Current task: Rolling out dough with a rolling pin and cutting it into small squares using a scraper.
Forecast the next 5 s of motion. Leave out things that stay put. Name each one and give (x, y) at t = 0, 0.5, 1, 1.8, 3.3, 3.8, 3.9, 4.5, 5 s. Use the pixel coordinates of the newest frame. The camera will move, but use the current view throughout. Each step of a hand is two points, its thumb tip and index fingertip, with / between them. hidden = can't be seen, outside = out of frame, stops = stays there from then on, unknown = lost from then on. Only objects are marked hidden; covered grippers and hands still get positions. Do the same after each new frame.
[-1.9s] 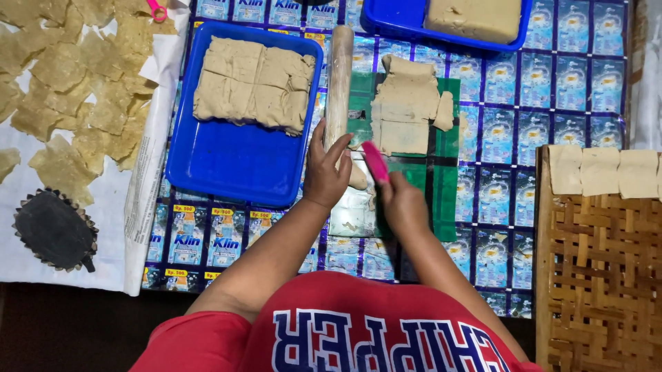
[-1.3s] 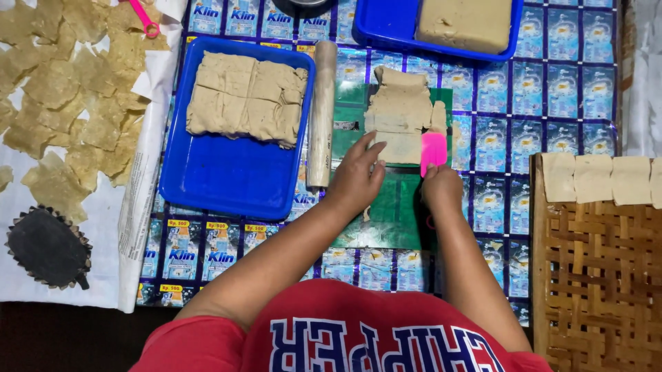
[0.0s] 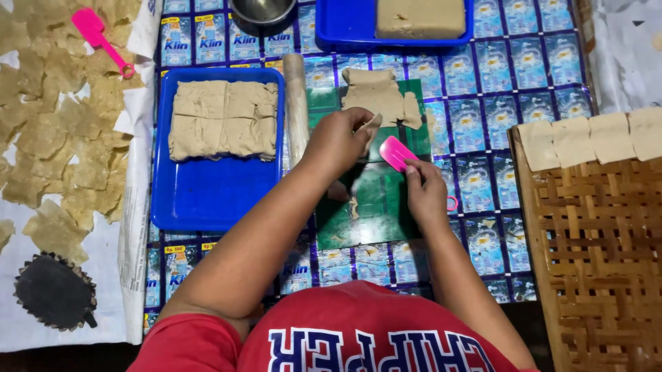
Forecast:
pink plastic spatula: (412, 167) (416, 168) (416, 168) (416, 168) (439, 161) (375, 172) (377, 159) (448, 138) (424, 106)
rolled dough sheet: (374, 96) (374, 96) (374, 96) (374, 96) (374, 96) (374, 96) (374, 96) (374, 96) (389, 89)
thin cut dough square: (371, 124) (548, 152) outside outside hidden hidden hidden hidden hidden
small dough scrap: (338, 191) (338, 191) (338, 191) (338, 191) (338, 191) (362, 148) (367, 139) hidden hidden
narrow dough offcut: (412, 111) (412, 111) (412, 111) (412, 111) (412, 111) (412, 111) (412, 111) (431, 105) (403, 105)
left hand: (369, 134)/(375, 123) (534, 147)/(541, 125) outside outside (353, 175)/(356, 156) (342, 175)/(341, 158) (344, 176)/(341, 157) (351, 183)/(348, 158) (375, 127)/(375, 100)
right hand: (409, 170)/(406, 161) (558, 168)/(562, 157) outside outside (459, 193)/(450, 169) (390, 195)/(376, 174) (395, 181)/(383, 159) (453, 147)/(449, 138) (447, 131)/(431, 107)

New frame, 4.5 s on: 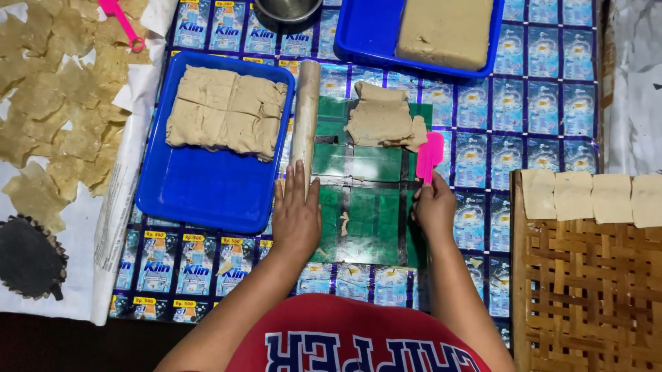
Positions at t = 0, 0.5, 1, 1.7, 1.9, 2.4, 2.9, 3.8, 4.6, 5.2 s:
pink plastic spatula: (428, 170) (408, 136) (430, 100) (428, 126) (468, 134) (485, 164) (476, 141) stops
rolling pin: (304, 124) (304, 124) (304, 124) (304, 124) (304, 124) (319, 119) (350, 157) (386, 123) (381, 126) (389, 127)
narrow dough offcut: (418, 133) (388, 129) (403, 124) hidden hidden hidden hidden hidden hidden hidden
left hand: (317, 205)/(317, 179) (350, 151)/(354, 124) (369, 88)/(372, 67) (374, 128)/(374, 113) (364, 135)/(369, 118) (314, 157)/(301, 136) (325, 188)/(323, 149) (359, 88)/(350, 91) (351, 90)/(343, 94) (350, 95)/(341, 96)
right hand: (429, 183)/(427, 172) (425, 166)/(413, 139) (438, 103)/(430, 95) (447, 141)/(430, 129) (476, 157)/(473, 137) (463, 175)/(467, 157) (380, 157)/(384, 110) (418, 95)/(429, 109) (416, 101)/(424, 110) (434, 82)/(440, 87)

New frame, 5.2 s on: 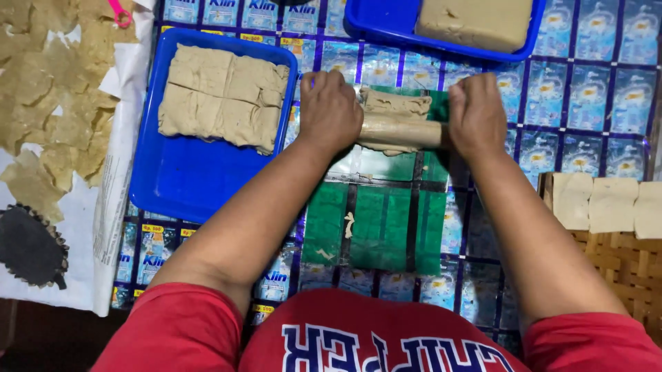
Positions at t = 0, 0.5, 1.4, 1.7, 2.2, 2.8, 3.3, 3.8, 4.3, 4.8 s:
rolling pin: (401, 131) (390, 153) (384, 205) (386, 177) (394, 152) (391, 176) (384, 180) (393, 151) (384, 168) (381, 180)
left hand: (358, 101)/(349, 101) (350, 127)/(344, 88) (355, 221)/(346, 189) (356, 163)/(345, 137) (360, 101)/(345, 70) (352, 164)/(346, 137) (354, 167)/(340, 141) (359, 100)/(344, 64) (353, 151)/(343, 123) (354, 171)/(340, 145)
right hand: (454, 89)/(460, 93) (426, 122)/(438, 85) (411, 214)/(434, 182) (418, 164)/(436, 135) (435, 103)/(455, 69) (428, 166)/(435, 137) (417, 171)/(431, 139) (426, 103)/(453, 62) (414, 155)/(433, 125) (407, 173)/(435, 141)

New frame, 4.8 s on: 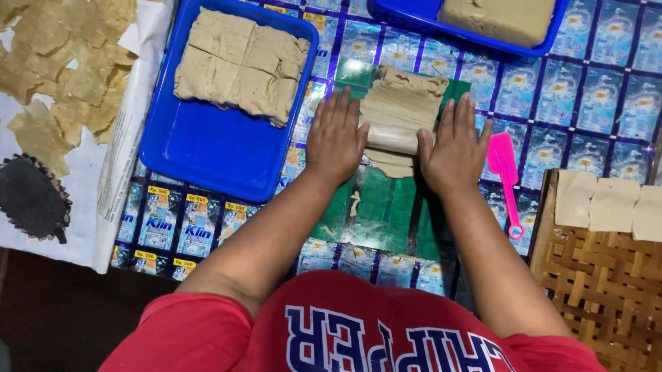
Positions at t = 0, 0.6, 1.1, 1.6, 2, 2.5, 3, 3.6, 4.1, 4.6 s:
pink plastic spatula: (508, 181) (508, 181) (494, 170) (438, 189) (421, 187) (424, 162) (443, 134) (454, 162) (435, 159) (402, 156)
rolling pin: (393, 139) (408, 104) (395, 110) (340, 91) (337, 89) (337, 86) (339, 84) (341, 89) stops
left hand: (369, 124)/(358, 98) (382, 54)/(364, 19) (355, 150)/(340, 116) (329, 155)/(340, 142) stops
right hand: (420, 132)/(450, 101) (466, 53)/(494, 16) (491, 187)/(501, 163) (433, 191)/(444, 194) (418, 190)/(428, 191) (423, 165)/(432, 165) (441, 138)/(451, 140) (457, 168)/(459, 164) (440, 166)/(438, 160) (404, 161)/(403, 157)

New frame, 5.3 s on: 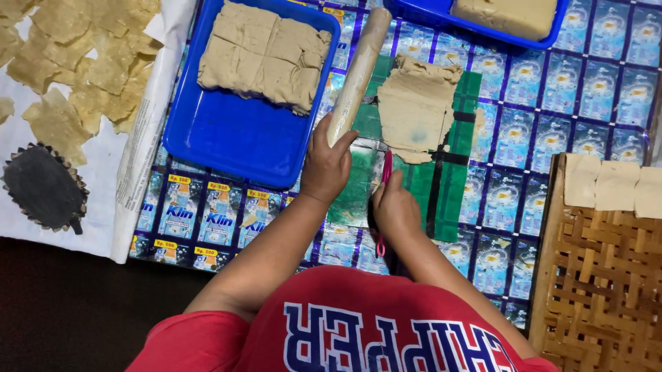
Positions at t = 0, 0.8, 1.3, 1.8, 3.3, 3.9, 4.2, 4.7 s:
pink plastic spatula: (386, 181) (386, 156) (392, 124) (497, 135) (496, 123) (468, 113) (456, 111) (427, 107)
right hand: (381, 187)/(392, 181) (385, 159)/(395, 157) (392, 127)/(401, 127) (503, 145)/(501, 138) (503, 124)/(504, 125) (474, 114)/(475, 112) (463, 115)/(464, 114) (431, 117)/(433, 109)

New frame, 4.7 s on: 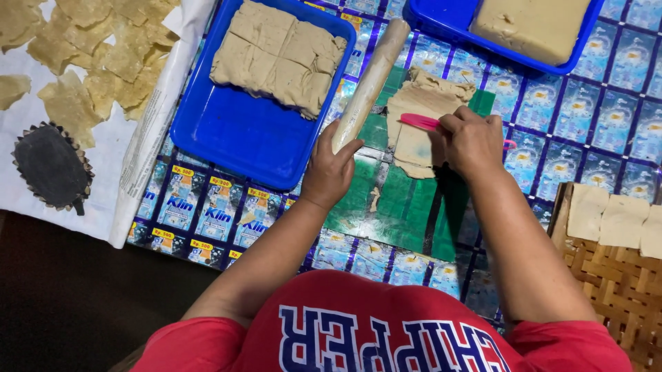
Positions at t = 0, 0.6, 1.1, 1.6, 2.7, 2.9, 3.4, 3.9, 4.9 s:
pink plastic spatula: (438, 126) (471, 178) (494, 144) (466, 200) (431, 194) (442, 190) (431, 165) (429, 163) (419, 216)
curved dough trimming: (415, 170) (415, 170) (415, 170) (415, 170) (403, 180) (405, 179) (405, 179) (405, 179) (398, 208)
right hand: (441, 137)/(443, 129) (466, 189)/(460, 175) (495, 145)/(495, 143) (464, 201)/(469, 208) (428, 200)/(437, 210) (439, 192)/(447, 202) (436, 171)/(441, 168) (434, 167)/(440, 166) (417, 215)/(420, 220)

